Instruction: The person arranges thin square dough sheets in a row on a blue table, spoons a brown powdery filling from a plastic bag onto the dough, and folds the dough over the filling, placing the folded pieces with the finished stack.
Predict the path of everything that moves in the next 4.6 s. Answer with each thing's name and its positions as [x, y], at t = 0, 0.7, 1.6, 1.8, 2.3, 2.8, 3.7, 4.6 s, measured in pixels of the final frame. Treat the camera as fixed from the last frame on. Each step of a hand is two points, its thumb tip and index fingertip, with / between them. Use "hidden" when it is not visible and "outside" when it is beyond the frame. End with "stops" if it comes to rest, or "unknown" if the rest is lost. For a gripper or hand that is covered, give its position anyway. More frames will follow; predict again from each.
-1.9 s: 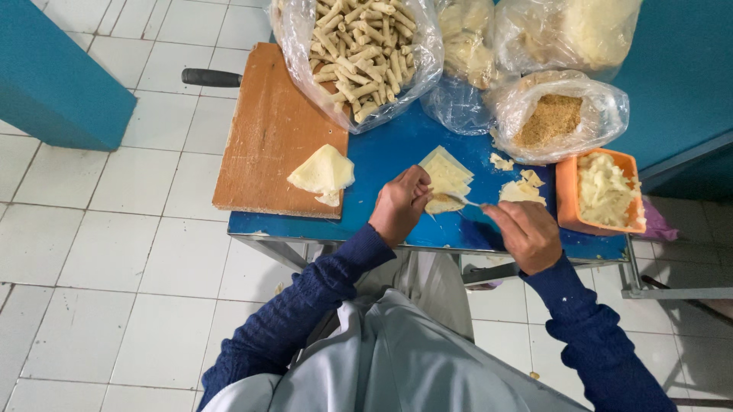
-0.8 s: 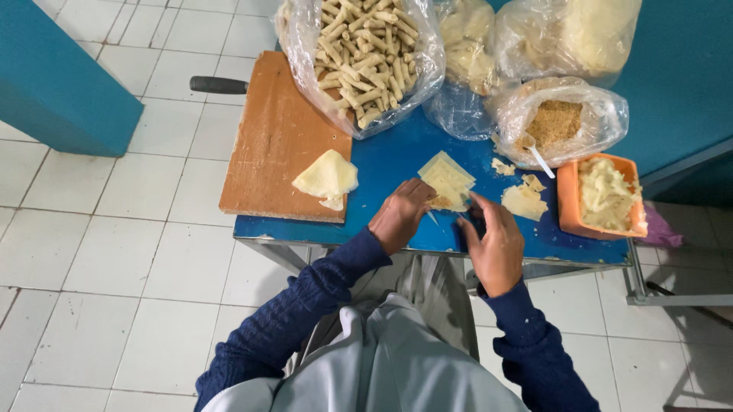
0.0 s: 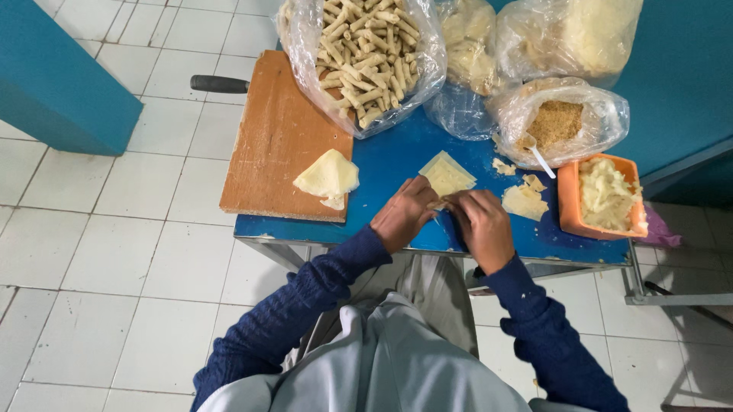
thin dough sheet: [441, 203] [440, 201] [438, 195] [438, 190] [441, 176] [459, 136] hidden hidden
left hand: [432, 215]/[435, 202] [434, 204]/[433, 199] [433, 192]/[432, 185] [427, 213]/[430, 196] [433, 226]/[438, 204] [434, 225]/[438, 205] [429, 172]/[415, 160] [432, 170]/[425, 160]
right hand: [452, 205]/[451, 197] [443, 205]/[446, 197] [450, 204]/[448, 191] [453, 206]/[444, 186] [458, 178]/[439, 145] [462, 136]/[473, 98] [542, 168]/[548, 158] [542, 151]/[538, 153]

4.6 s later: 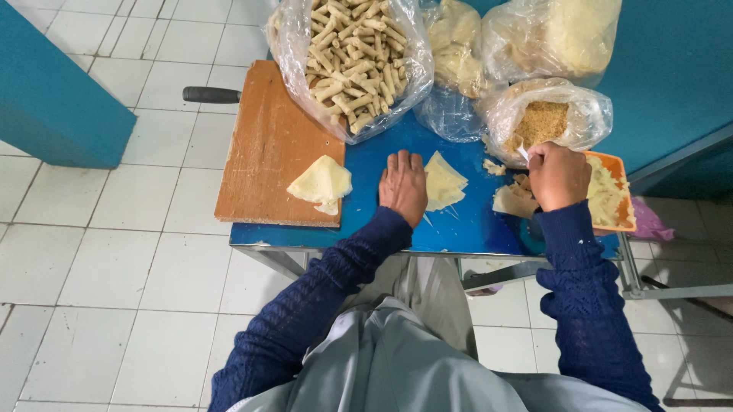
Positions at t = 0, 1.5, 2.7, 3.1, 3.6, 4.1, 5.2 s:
white plastic spoon: [523, 152] [451, 217] [514, 177] [526, 156] stops
thin dough sheet: [442, 188] [432, 213] stops
left hand: [425, 172]/[418, 163] [415, 223]/[412, 200] [424, 238]/[426, 213] [423, 227]/[423, 211] [424, 227]/[425, 214] [427, 216]/[427, 211] [428, 209]/[425, 209]
right hand: [533, 150]/[529, 152] [476, 223]/[472, 217] [539, 191]/[533, 181] [518, 176]/[521, 176] [441, 237]/[448, 215] [447, 215]/[449, 211] [441, 218]/[443, 210]

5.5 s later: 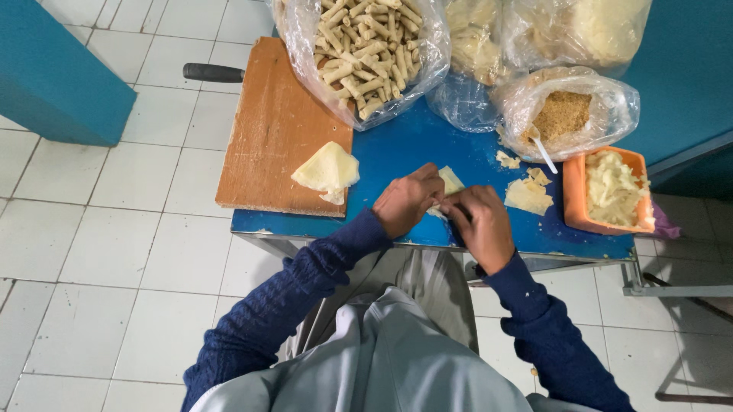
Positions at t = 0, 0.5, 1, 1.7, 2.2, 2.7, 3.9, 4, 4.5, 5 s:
white plastic spoon: [542, 150] [542, 150] [542, 150] [542, 150] [552, 143] [559, 138] [473, 206] [472, 205] [466, 202] [565, 136]
thin dough sheet: [440, 203] [440, 201] [441, 197] [438, 178] hidden hidden hidden hidden hidden hidden
left hand: [435, 204]/[433, 197] [436, 205]/[435, 198] [428, 212]/[433, 197] [433, 228]/[444, 206] [434, 228]/[446, 207] [427, 224]/[439, 209] [426, 201]/[422, 195] [424, 203]/[424, 192] [432, 203]/[436, 178] [436, 216]/[437, 185]
right hand: [444, 208]/[449, 204] [442, 208]/[447, 202] [459, 217]/[447, 191] [445, 184]/[435, 154] [543, 125]/[544, 116] [578, 149]/[575, 147] [498, 227]/[493, 214] [496, 223]/[492, 210] [503, 223]/[489, 208] [581, 163]/[578, 150]

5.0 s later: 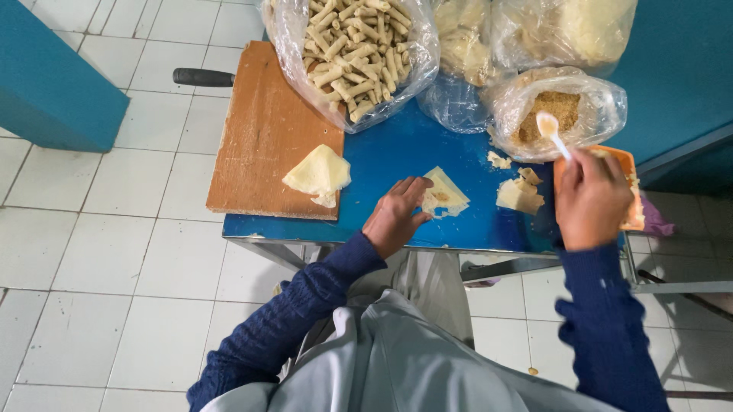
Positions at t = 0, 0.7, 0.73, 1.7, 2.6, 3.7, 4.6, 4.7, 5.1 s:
white plastic spoon: [555, 136] [526, 141] [526, 141] [526, 141] [526, 141] [526, 141] [526, 141] [526, 141] [527, 135]
thin dough sheet: [442, 195] [440, 195] [440, 196] [438, 192] [435, 195] [430, 174] hidden hidden hidden
left hand: [430, 218]/[430, 186] [427, 216]/[431, 190] [428, 216]/[431, 190] [432, 192]/[431, 187] [431, 196]/[431, 188] [428, 210]/[432, 194] [425, 198]/[429, 182] [425, 191]/[421, 175] [424, 187]/[418, 175]
right hand: [572, 163]/[569, 150] [462, 207]/[463, 197] [463, 206]/[462, 196] [445, 189]/[451, 184] [440, 196]/[444, 192] [453, 183]/[436, 158] [538, 129]/[544, 114] [540, 150]/[549, 135] [530, 154]/[539, 143]

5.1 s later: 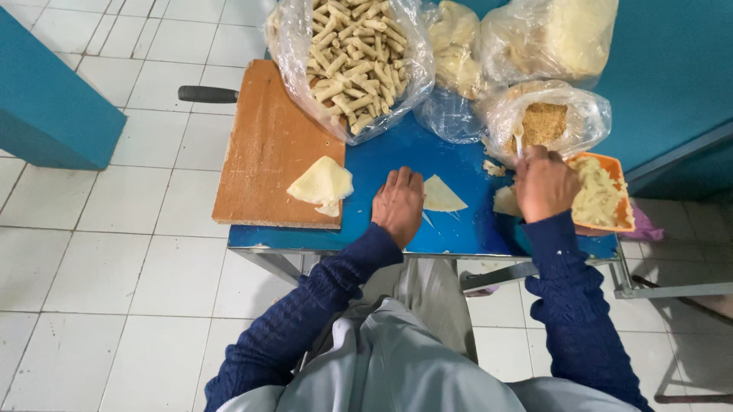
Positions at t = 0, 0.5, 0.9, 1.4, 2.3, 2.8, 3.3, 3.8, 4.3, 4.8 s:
white plastic spoon: [519, 144] [565, 116] [542, 128] [536, 149] [522, 153] [474, 208] [443, 220] [505, 193] [534, 145] [534, 145]
thin dough sheet: [441, 196] [441, 196] [441, 196] [446, 198] [432, 217] stops
left hand: [422, 196]/[416, 185] [420, 196]/[416, 189] [421, 197]/[413, 188] [431, 190]/[426, 187] [417, 215]/[412, 195] [407, 217]/[408, 193] [413, 214]/[411, 191] [420, 225]/[418, 200] [418, 228]/[421, 210] [418, 232]/[420, 212]
right hand: [522, 163]/[531, 152] [586, 121]/[574, 113] [563, 134]/[555, 132] [547, 168]/[551, 163] [529, 169]/[531, 162] [495, 232]/[488, 220] [476, 238]/[464, 222] [530, 218]/[527, 209] [504, 199]/[492, 186] [460, 223]/[463, 221]

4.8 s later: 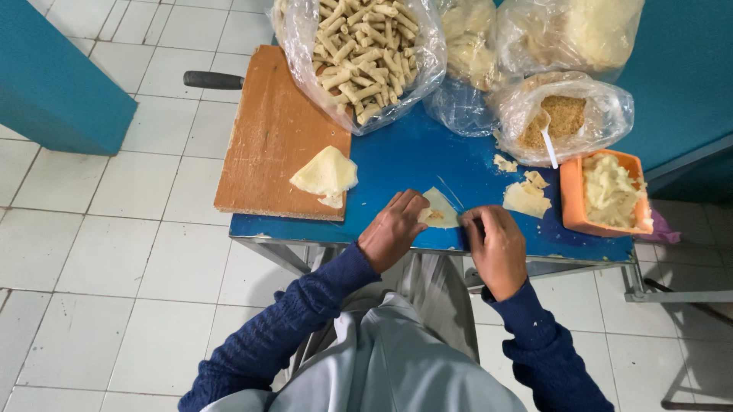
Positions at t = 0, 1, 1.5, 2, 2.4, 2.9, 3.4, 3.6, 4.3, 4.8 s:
thin dough sheet: [440, 211] [439, 211] [435, 210] [435, 209] [436, 202] [434, 204] [438, 199] [431, 194] hidden hidden
stack of dough sheets: [325, 174] [325, 174] [325, 174] [325, 174] [325, 174] [325, 174] [325, 174] [325, 174] [337, 177] [394, 174]
left hand: [423, 227]/[426, 206] [428, 232]/[429, 208] [431, 233]/[431, 211] [427, 203]/[429, 201] [430, 215]/[428, 208] [430, 203]/[429, 200] [432, 206]/[430, 196] [418, 201]/[417, 192] [326, 180]/[315, 167] [378, 179]/[372, 162]
right hand: [468, 219]/[471, 218] [465, 214]/[460, 205] [450, 221]/[447, 213] [445, 210]/[443, 202] [439, 217]/[443, 210] [440, 212]/[441, 204] [457, 222]/[444, 202] [457, 213]/[440, 187] [422, 96]/[423, 64] [407, 198]/[421, 157]

